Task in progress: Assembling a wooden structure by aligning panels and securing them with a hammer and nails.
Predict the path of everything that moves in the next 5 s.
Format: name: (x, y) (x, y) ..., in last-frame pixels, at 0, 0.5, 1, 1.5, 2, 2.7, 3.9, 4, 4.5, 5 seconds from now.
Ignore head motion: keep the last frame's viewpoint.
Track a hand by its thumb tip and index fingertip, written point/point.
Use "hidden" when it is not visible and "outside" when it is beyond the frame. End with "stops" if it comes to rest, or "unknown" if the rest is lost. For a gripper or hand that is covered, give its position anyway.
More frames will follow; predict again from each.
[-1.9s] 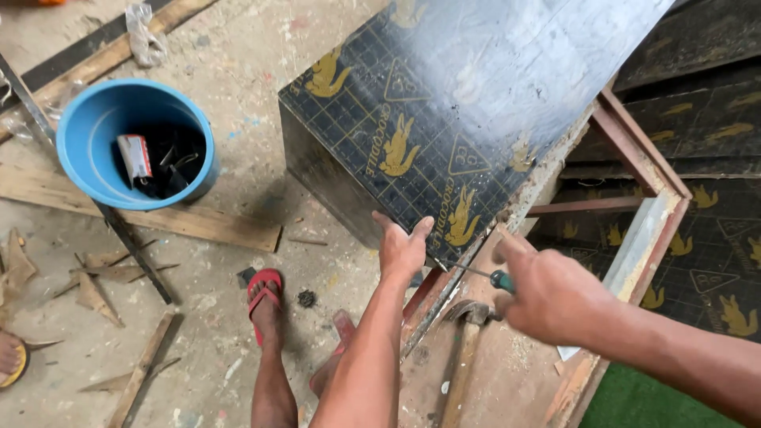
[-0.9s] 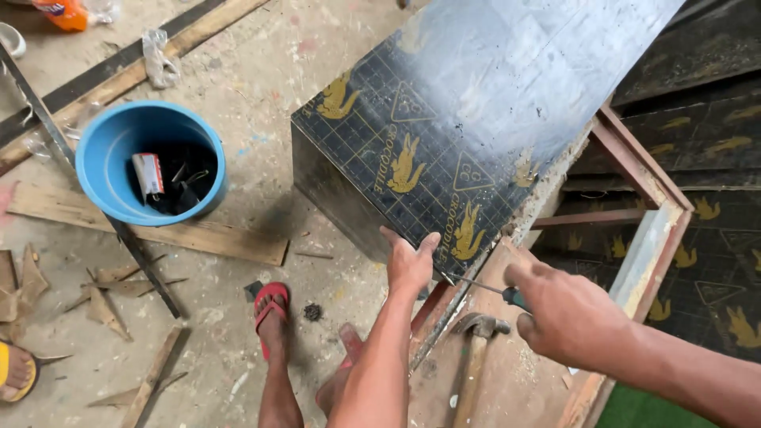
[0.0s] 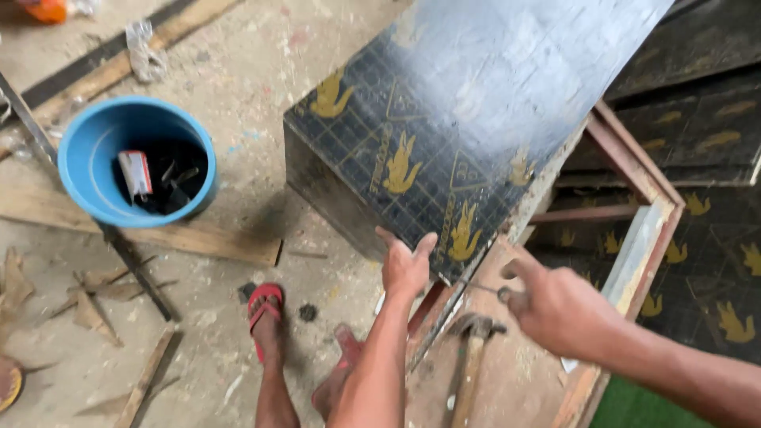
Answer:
green-handled screwdriver: (502, 294) (501, 286) (504, 280) (483, 287) (481, 293) (493, 292) (491, 306) (482, 296) (484, 300) (492, 291)
right hand: (516, 295)/(507, 281) (511, 298)/(512, 277) (513, 287)/(506, 276) (505, 306)/(497, 288) (509, 325)/(491, 302) (505, 296)/(498, 294) (505, 341)/(496, 303) (509, 339)/(490, 292) (507, 330)/(496, 300) (503, 318)/(497, 284)

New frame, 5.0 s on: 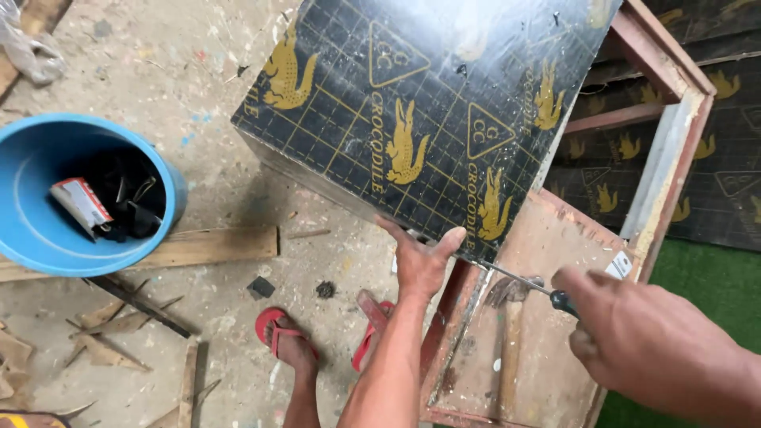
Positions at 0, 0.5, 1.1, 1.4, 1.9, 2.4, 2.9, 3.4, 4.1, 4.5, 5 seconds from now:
green-handled screwdriver: (558, 298) (567, 307) (569, 320) (539, 294) (553, 300) (567, 299) (564, 294) (558, 296) (545, 293) (562, 301) (575, 314)
left hand: (460, 233)/(374, 219) (464, 240)/(378, 225) (465, 236)/(379, 224) (461, 237)/(377, 223) (460, 237)/(377, 223) (464, 235)/(379, 222) (464, 236)/(380, 222) (463, 236)/(378, 224) (464, 236)/(378, 222) (466, 243)/(380, 227) (466, 249)/(380, 232)
right hand: (581, 333)/(562, 288) (577, 332)/(578, 312) (579, 341)/(579, 324) (574, 344)/(551, 295) (575, 316)/(552, 292) (591, 328)/(575, 295) (581, 330)/(567, 278) (569, 319)/(563, 281) (589, 332)/(559, 291) (578, 320)/(567, 284) (576, 294)/(602, 327)

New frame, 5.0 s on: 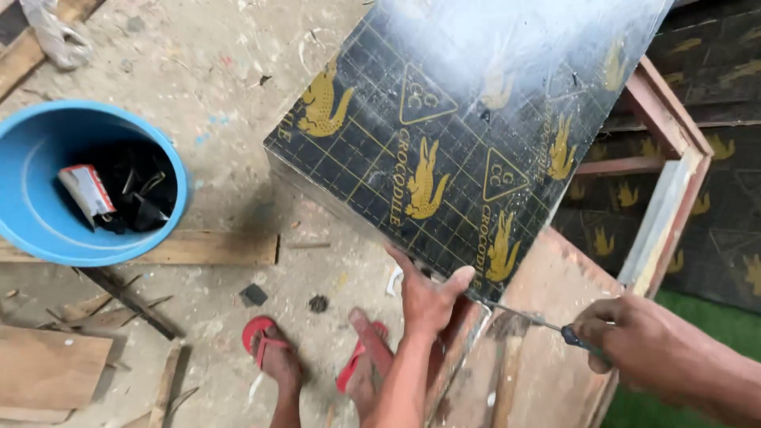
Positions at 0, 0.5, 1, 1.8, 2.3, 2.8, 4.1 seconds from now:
green-handled screwdriver: (568, 334) (542, 312) (553, 321) (559, 325) (557, 322) (558, 325) (551, 327)
right hand: (570, 315)/(593, 348) (585, 339)/(545, 304) (568, 339)/(563, 334) (588, 353)/(551, 313) (565, 333)/(566, 324) (583, 390)/(544, 320) (564, 343)/(550, 310)

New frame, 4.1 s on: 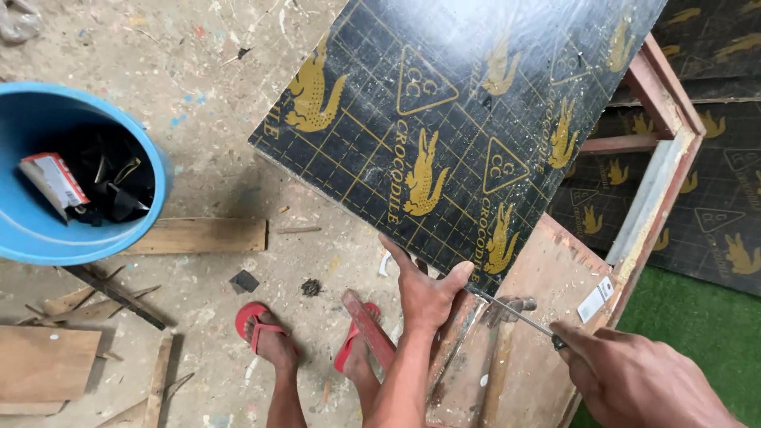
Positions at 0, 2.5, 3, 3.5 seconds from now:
green-handled screwdriver: (556, 340) hidden hidden (524, 277)
left hand: (468, 264)/(380, 236) (264, 159)/(281, 109) (259, 173)/(271, 141) (253, 173)/(264, 154)

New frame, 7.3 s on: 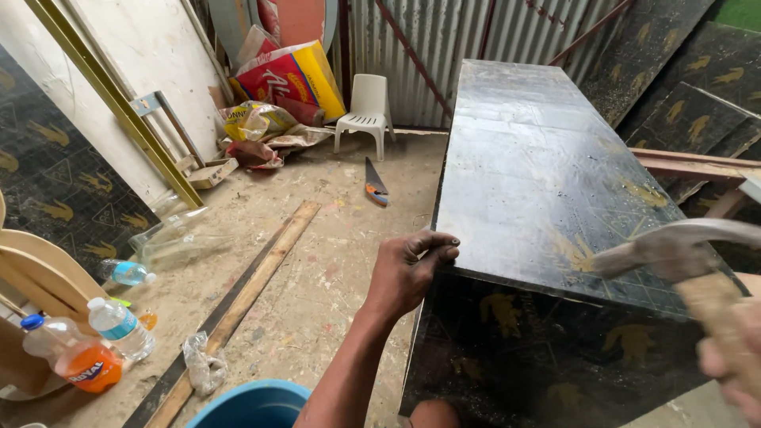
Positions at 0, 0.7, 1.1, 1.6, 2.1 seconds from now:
claw hammer with wooden handle: (708, 297) (580, 234) (530, 236) (535, 218) (519, 255)
right hand: (739, 323)/(706, 364) (586, 247)/(573, 258) (529, 251)/(537, 269) (532, 234)/(531, 236) (514, 273)/(550, 288)

